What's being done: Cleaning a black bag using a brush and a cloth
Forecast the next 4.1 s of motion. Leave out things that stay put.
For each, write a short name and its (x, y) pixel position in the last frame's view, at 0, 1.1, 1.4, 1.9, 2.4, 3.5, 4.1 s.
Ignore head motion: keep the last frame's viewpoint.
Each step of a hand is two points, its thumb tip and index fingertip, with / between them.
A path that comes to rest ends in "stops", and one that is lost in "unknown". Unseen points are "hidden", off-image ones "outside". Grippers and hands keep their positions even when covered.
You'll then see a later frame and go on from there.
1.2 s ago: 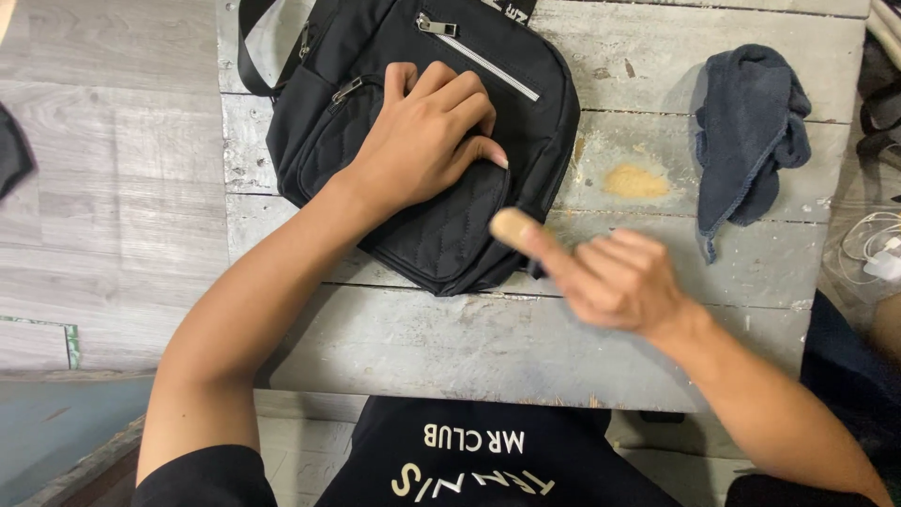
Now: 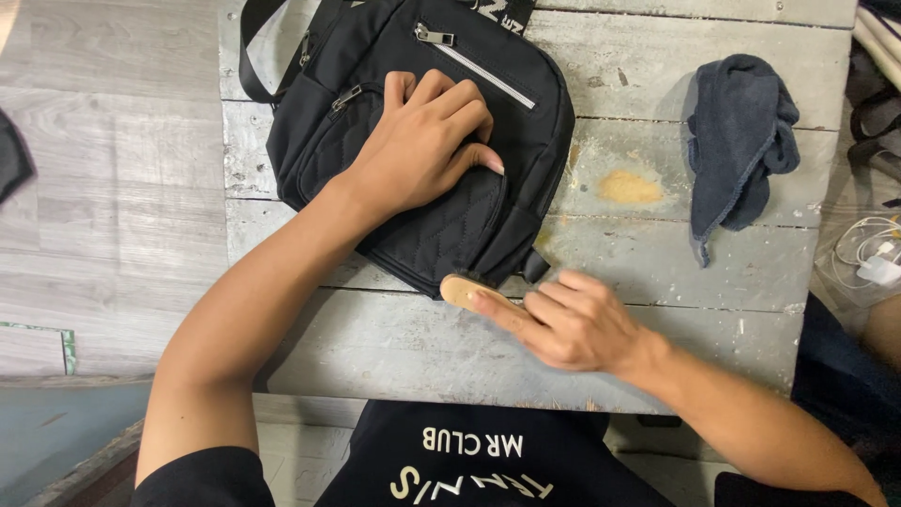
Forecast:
black backpack with quilted pocket: (420, 141) (421, 141) (417, 142) (418, 142) (415, 142) (413, 158) (412, 157)
wooden brush: (496, 304) (525, 252) (500, 286) (537, 235) (523, 254) (529, 243) (526, 282)
left hand: (507, 160)/(475, 135) (508, 158)/(475, 134) (505, 161)/(474, 135) (507, 162)/(475, 134) (501, 165)/(473, 138) (491, 196)/(471, 167) (528, 299)/(531, 245)
right hand: (527, 291)/(489, 283) (542, 262)/(517, 243) (518, 286)/(492, 276) (550, 247)/(529, 227) (546, 251)/(517, 236) (550, 255)/(515, 237) (539, 288)/(528, 260)

